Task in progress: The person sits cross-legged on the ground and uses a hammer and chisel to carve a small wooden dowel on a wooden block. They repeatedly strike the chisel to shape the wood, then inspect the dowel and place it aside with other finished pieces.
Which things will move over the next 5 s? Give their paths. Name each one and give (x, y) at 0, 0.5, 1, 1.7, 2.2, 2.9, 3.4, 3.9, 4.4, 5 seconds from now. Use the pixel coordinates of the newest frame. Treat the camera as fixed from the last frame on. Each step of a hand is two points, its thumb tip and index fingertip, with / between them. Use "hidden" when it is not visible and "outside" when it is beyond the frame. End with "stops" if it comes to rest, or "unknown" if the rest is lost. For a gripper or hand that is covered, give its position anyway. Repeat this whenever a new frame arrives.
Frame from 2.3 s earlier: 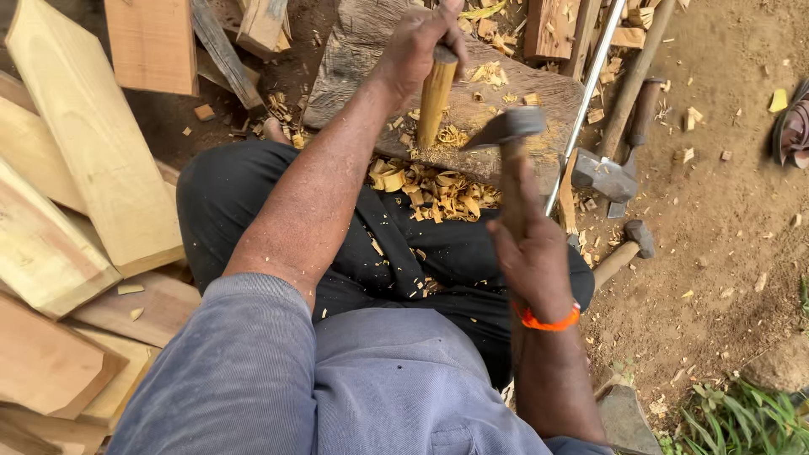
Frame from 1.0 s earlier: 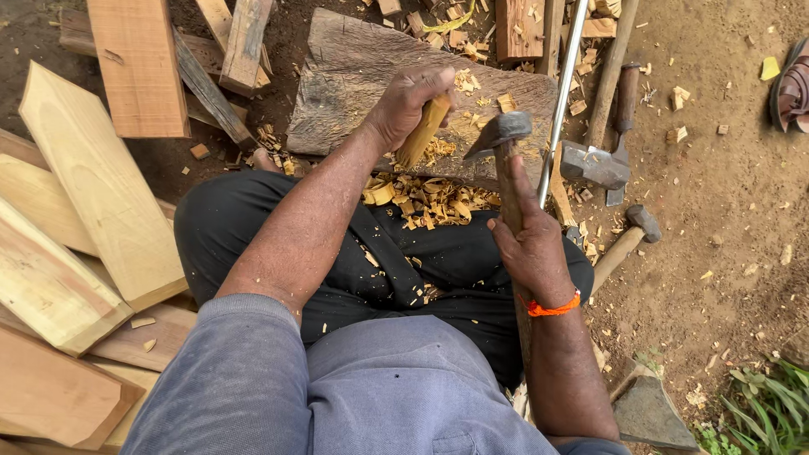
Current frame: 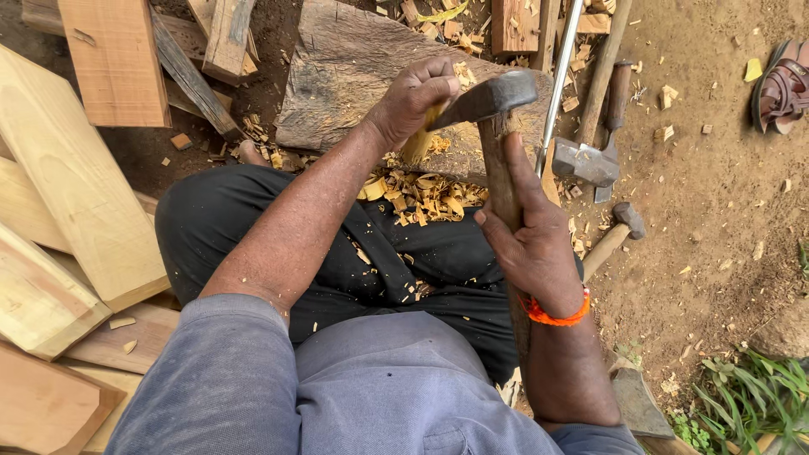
small yellow wooden dowel: (423, 129) (428, 131) (430, 112) (431, 109) (458, 52) (429, 97) (422, 126) (420, 121) (416, 118) (412, 117)
hammer-like adze with wooden handle: (503, 177) (513, 185) (513, 193) (515, 193) (514, 194) (514, 193) (544, 197) (500, 181) (504, 178) (465, 179)
left hand: (458, 84)/(443, 96) (463, 87)/(443, 95) (447, 58)/(460, 69) (443, 49)/(454, 83) (434, 50)/(420, 34) (445, 76)/(450, 61) (445, 80)/(443, 85) (443, 71)/(436, 76) (438, 69)/(431, 75) (438, 64)/(430, 71)
right hand: (485, 216)/(526, 133) (493, 218)/(522, 146) (494, 224)/(528, 160) (494, 223)/(527, 159) (492, 226)/(526, 161) (493, 225)/(528, 159) (513, 235)/(562, 158) (477, 221)/(512, 141) (477, 216)/(509, 139) (458, 225)/(474, 150)

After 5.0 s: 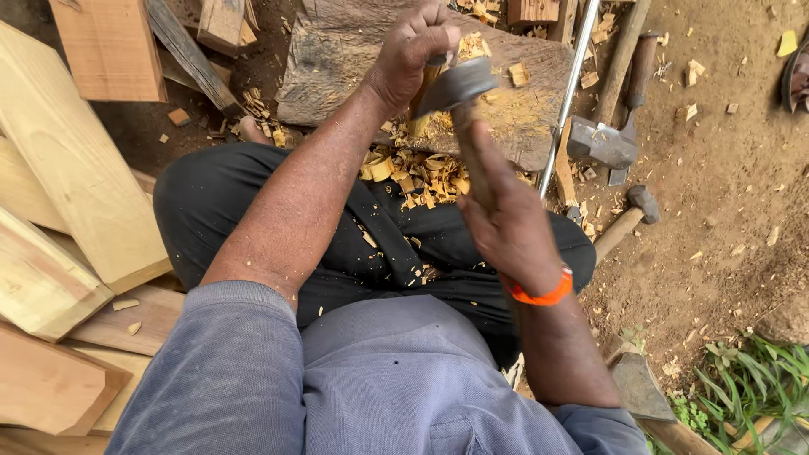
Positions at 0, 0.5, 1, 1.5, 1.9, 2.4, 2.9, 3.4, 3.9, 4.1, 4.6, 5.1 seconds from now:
small yellow wooden dowel: (423, 91) (432, 101) (434, 91) (434, 93) (434, 96) (442, 92) (434, 95) (428, 109) (427, 106) (423, 88) (423, 101) (423, 100)
hammer-like adze with wooden handle: (478, 158) (492, 163) (479, 162) (492, 157) (482, 159) (508, 163) (489, 165) (489, 161) (475, 167) (502, 175) (547, 165) (530, 163)
left hand: (453, 35)/(444, 42) (479, 47)/(449, 55) (475, 43)/(445, 49) (467, 43)/(456, 47) (479, 44)/(460, 49) (473, 38)/(466, 50) (472, 43)/(462, 56) (476, 57)/(459, 63) (476, 44)/(461, 51) (453, 18)/(461, 43) (461, 38)/(450, 62) (462, 40)/(440, 55)
right hand: (469, 205)/(490, 127) (479, 204)/(506, 124) (476, 202)/(502, 119) (479, 202)/(499, 120) (478, 201)/(494, 118) (485, 201)/(514, 122) (474, 205)/(498, 128) (482, 205)/(506, 125) (472, 210)/(490, 135) (487, 211)/(516, 139) (507, 202)/(559, 126) (492, 200)/(534, 119)

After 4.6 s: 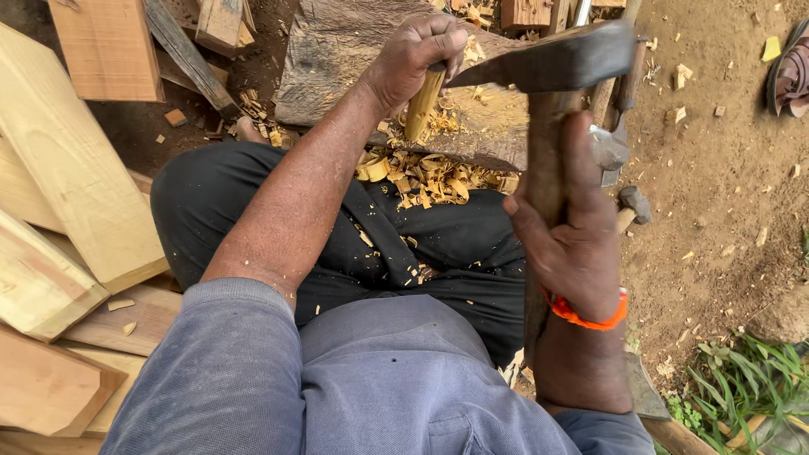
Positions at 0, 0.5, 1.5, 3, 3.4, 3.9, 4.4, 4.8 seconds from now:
small yellow wooden dowel: (425, 101) (425, 99) (423, 98) (431, 85) (484, 29) (436, 47) (413, 23) (458, 13)
hammer-like adze with wooden handle: (549, 164) (531, 163) (500, 157) (508, 171) (570, 179) (549, 180) (543, 169) (628, 156)
left hand: (463, 39)/(451, 63) (465, 40)/(442, 55) (459, 33)/(446, 64) (475, 17)/(446, 35) (477, 20)/(458, 4) (455, 2)/outside outside outside
right hand: (508, 202)/(561, 125) (493, 199)/(536, 118) (476, 206)/(508, 127) (485, 215)/(515, 146) (536, 216)/(583, 149) (529, 208)/(566, 142) (513, 212)/(568, 149) (567, 216)/(657, 143)

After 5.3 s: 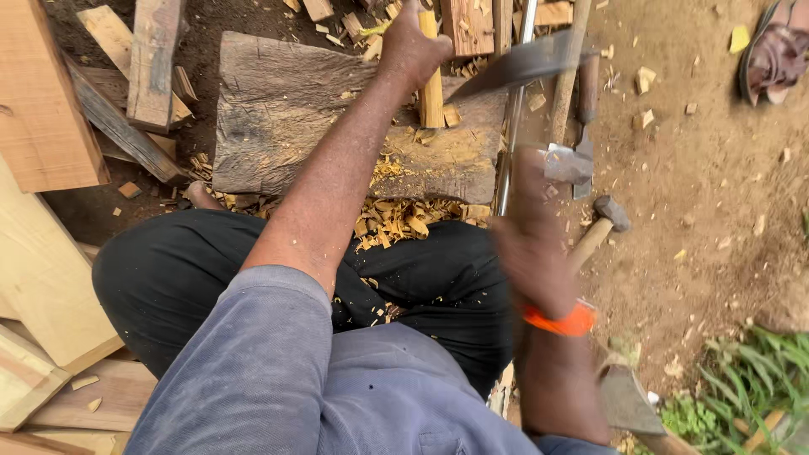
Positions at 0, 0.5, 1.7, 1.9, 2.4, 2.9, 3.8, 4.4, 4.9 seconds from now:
small yellow wooden dowel: (430, 73) (272, 21) (245, 33) (246, 29) (238, 32) (243, 28) (239, 35) (237, 30) (265, 17)
hammer-like adze with wooden handle: (533, 158) (455, 168) (549, 192) (294, 113) (386, 35) (554, 180) (381, 12) (437, 6) (284, 100)
left hand: (445, 44)/(427, 7) outside outside outside outside outside outside outside outside
right hand: (507, 220)/(559, 145) (449, 232)/(470, 157) (413, 170)/(428, 63) (319, 169)/(269, 76) (347, 172)/(328, 67) (446, 150)/(496, 43) (363, 154)/(372, 21) (379, 144)/(385, 15) (307, 171)/(276, 60)

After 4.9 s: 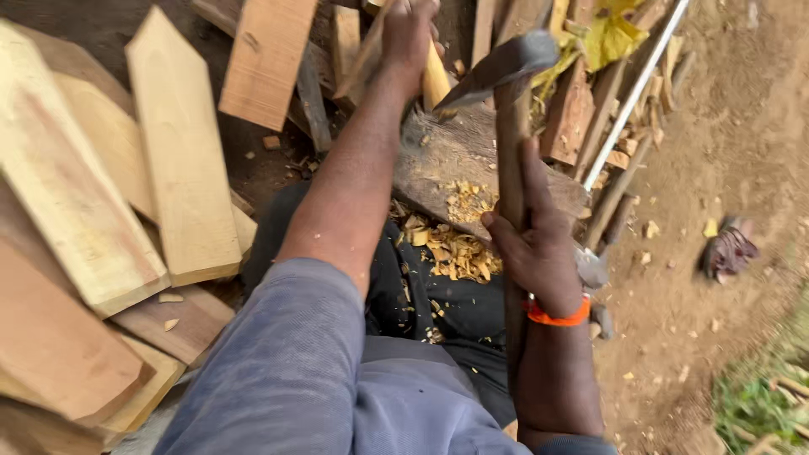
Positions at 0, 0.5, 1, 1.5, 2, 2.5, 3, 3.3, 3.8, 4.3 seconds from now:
small yellow wooden dowel: (432, 66) (443, 99) (426, 64) (417, 65) (417, 68) (421, 64) (413, 63) (416, 67) (436, 60) (413, 74)
hammer-like adze with wooden handle: (513, 158) (612, 203) (507, 200) (755, 292) (709, 314) (749, 259) (597, 153) (715, 297) (507, 164) (702, 331)
left hand: (438, 5)/(432, 15) (472, 45)/(472, 4) (443, 15)/(426, 6) (438, 9)/(426, 18) (435, 12)/(420, 11) (431, 6)/(427, 20) (434, 10)/(413, 3) (437, 16)/(418, 9) outside/(436, 19) (427, 4)/(420, 28)
right hand: (487, 214)/(533, 132) (550, 249)/(641, 185) (481, 247)/(520, 183) (591, 259)/(670, 215) (675, 267)/(737, 241) (604, 262)/(706, 216) (557, 228)/(604, 179) (629, 230)/(651, 220) (490, 231)/(530, 166) (683, 278)/(702, 292)

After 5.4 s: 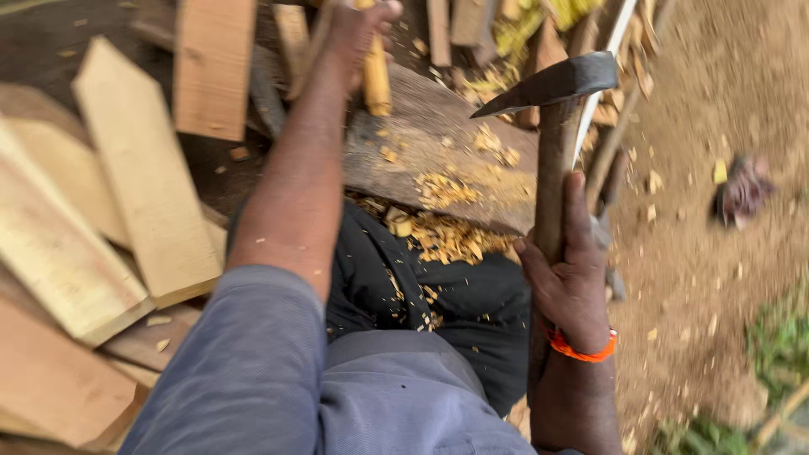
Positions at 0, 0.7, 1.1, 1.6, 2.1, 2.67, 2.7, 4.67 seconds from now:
small yellow wooden dowel: (374, 61) (521, 123) (510, 155) (504, 155) (507, 154) (503, 151) (500, 147) (493, 152)
hammer-like adze with wooden handle: (554, 183) (555, 282) (734, 339) (627, 260) (587, 247) (558, 236) (552, 234) (764, 354)
left hand: outside (552, 88)/(546, 103) (549, 121)/(542, 115) (533, 117)/(532, 116) (535, 117)/(536, 113) (543, 118)/(529, 108) (544, 110)/(527, 105) (530, 114)/(527, 104)
right hand: (523, 246)/(576, 180) (525, 319)/(575, 279) (627, 352)/(716, 321) (575, 312)/(641, 274) (557, 291)/(609, 251) (526, 284)/(571, 237) (528, 285)/(573, 239) (631, 367)/(605, 386)

